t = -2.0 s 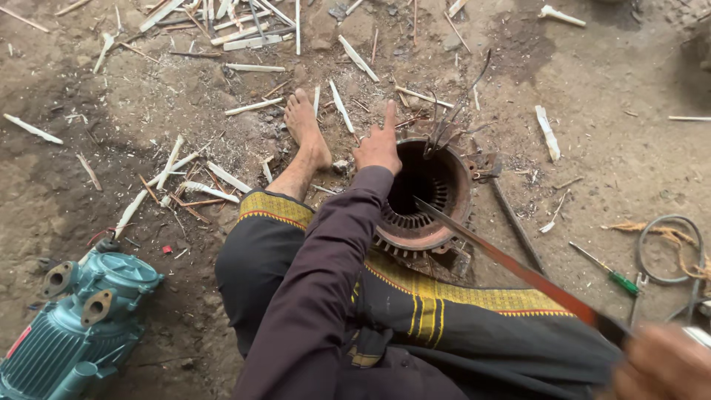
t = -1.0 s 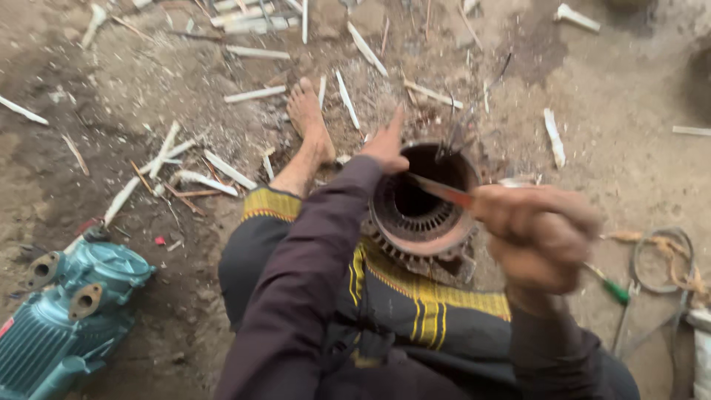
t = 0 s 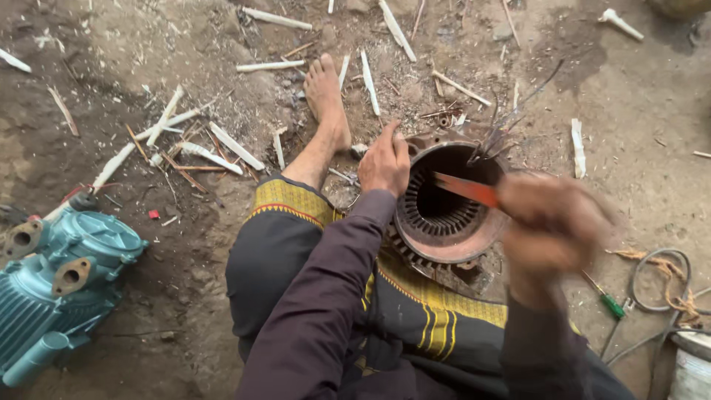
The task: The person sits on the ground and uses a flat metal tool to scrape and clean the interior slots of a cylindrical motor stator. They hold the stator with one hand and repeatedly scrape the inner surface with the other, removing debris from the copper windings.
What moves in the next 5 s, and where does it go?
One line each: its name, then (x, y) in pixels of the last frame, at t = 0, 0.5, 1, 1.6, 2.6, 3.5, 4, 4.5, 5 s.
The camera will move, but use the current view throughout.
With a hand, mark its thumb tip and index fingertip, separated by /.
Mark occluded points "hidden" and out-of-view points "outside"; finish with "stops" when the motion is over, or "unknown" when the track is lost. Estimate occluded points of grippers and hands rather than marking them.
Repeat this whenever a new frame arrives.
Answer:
long flat orange metal blade with black handle: (478, 192) (458, 196) (562, 296) (566, 275) (566, 242) (539, 273) (477, 179) hidden hidden
left hand: (398, 134)/(392, 118) (403, 133)/(398, 116) (436, 163)/(431, 109) (394, 141)/(388, 139) (405, 149)/(398, 145) (432, 165)/(440, 144) (417, 154)/(416, 131) stops
right hand: (561, 201)/(519, 217) (508, 204)/(499, 221) (692, 391)/outside outside outside outside (541, 165)/(508, 166) (494, 164)/(483, 188) (493, 165)/(479, 187)

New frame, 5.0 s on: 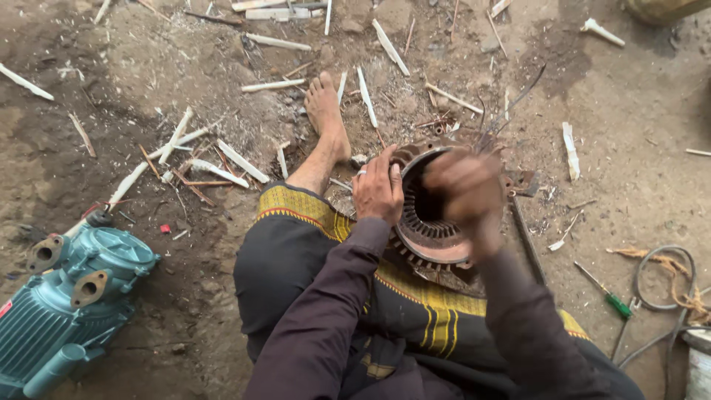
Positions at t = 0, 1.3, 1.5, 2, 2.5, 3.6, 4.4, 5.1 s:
long flat orange metal blade with black handle: hidden (446, 184) (443, 183) (427, 181) (457, 193) (430, 180) (546, 251) (550, 272)
left hand: (395, 167)/(392, 145) (401, 164)/(395, 143) (400, 164)/(394, 142) (398, 163)/(393, 140) (398, 163)/(391, 140) (398, 164)/(393, 144) (411, 175)/(416, 157) (403, 191)/(414, 163)
right hand: (455, 166)/(447, 189) (532, 186)/(485, 202) (537, 192)/(489, 207) (507, 182)/(470, 197) (532, 209)/(491, 218) (506, 172)/(471, 187) (709, 316)/(700, 328) outside/(690, 358)

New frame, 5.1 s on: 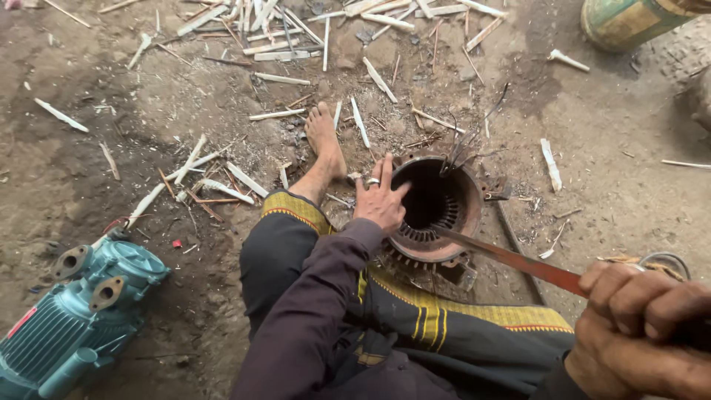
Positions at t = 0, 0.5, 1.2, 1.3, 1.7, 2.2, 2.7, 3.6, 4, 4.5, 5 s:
long flat orange metal blade with black handle: (522, 262) (497, 242) (476, 222) (469, 216) (423, 196) (444, 199) (418, 193) (428, 198) (455, 204) (444, 203) (436, 193)
left hand: (398, 207)/(407, 181) (381, 183)/(374, 159) (386, 187)/(379, 163) stops
right hand: (693, 342)/(651, 332) (701, 355)/(613, 312) (664, 323)/(585, 290) (656, 307)/(571, 276) (473, 193)/(441, 191) (556, 223)/(493, 213) (478, 202)/(439, 198) (487, 215)/(450, 201) (553, 214)/(505, 211) (533, 226)/(488, 222) (545, 215)/(488, 202)

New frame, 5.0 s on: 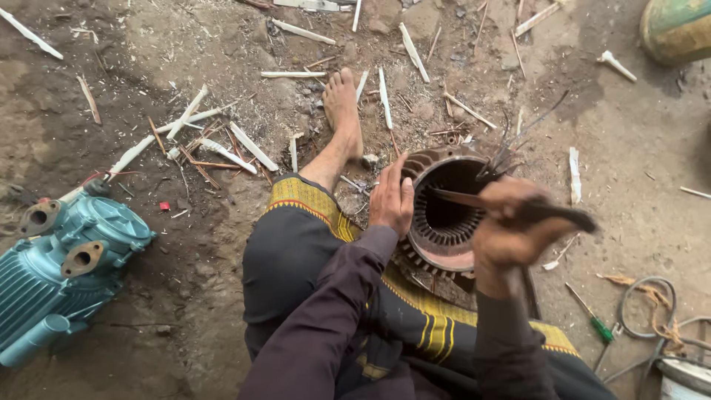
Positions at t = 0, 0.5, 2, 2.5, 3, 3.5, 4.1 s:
long flat orange metal blade with black handle: (469, 200) (546, 252) (498, 240) (494, 238) (501, 236) (495, 240) (487, 237)
left hand: (407, 181)/(404, 153) (414, 187)/(400, 153) (412, 205)/(403, 157) (412, 207)/(404, 157) (424, 216)/(430, 206) (424, 208)/(429, 205) (412, 204)/(422, 201)
right hand: (588, 246)/(523, 219) outside/(677, 343) (693, 373)/(614, 311) (683, 378)/(602, 311) outside/(604, 306) (703, 399)/(591, 316) (673, 369)/(562, 304)

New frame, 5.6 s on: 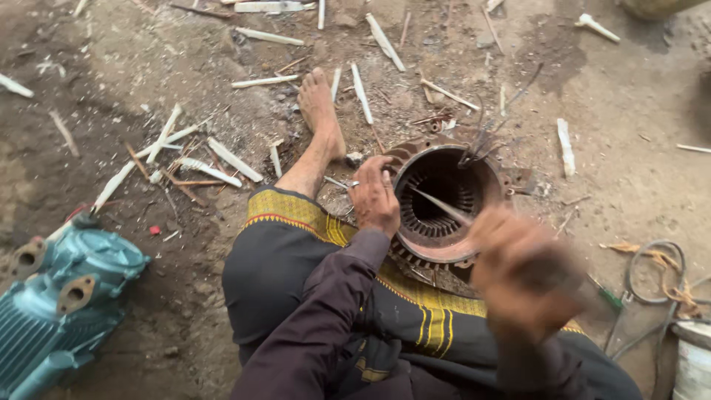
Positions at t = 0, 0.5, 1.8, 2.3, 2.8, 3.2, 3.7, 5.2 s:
long flat orange metal blade with black handle: (455, 213) (446, 206) (443, 194) (435, 196) (436, 197) (440, 197) (418, 189) (442, 191)
right hand: (627, 285)/(517, 258) (596, 250)/(505, 234) (452, 200)/(429, 200) (500, 188)/(470, 213) (500, 201)/(472, 219) (502, 203)/(473, 219) (458, 170)/(443, 193) (521, 178)/(480, 206)

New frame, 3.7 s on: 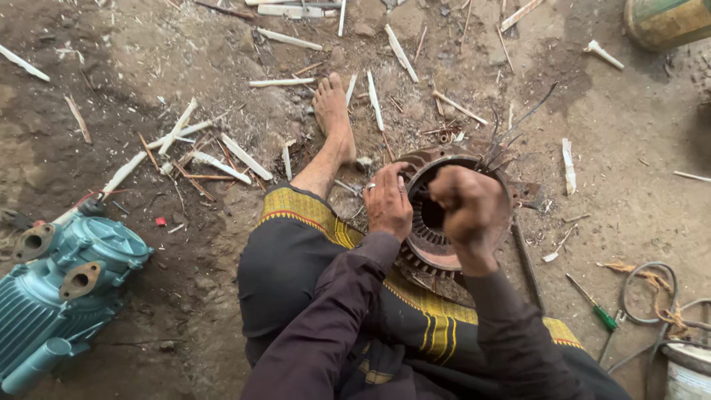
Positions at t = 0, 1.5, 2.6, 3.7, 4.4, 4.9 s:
long flat orange metal blade with black handle: (427, 198) (453, 201) (446, 203) (432, 196) (432, 192) (534, 228)
right hand: (468, 181)/(451, 203) (533, 193)/(490, 218) (547, 231)/(486, 234) (515, 190)/(469, 203) (514, 198)/(471, 202) outside/(662, 292)

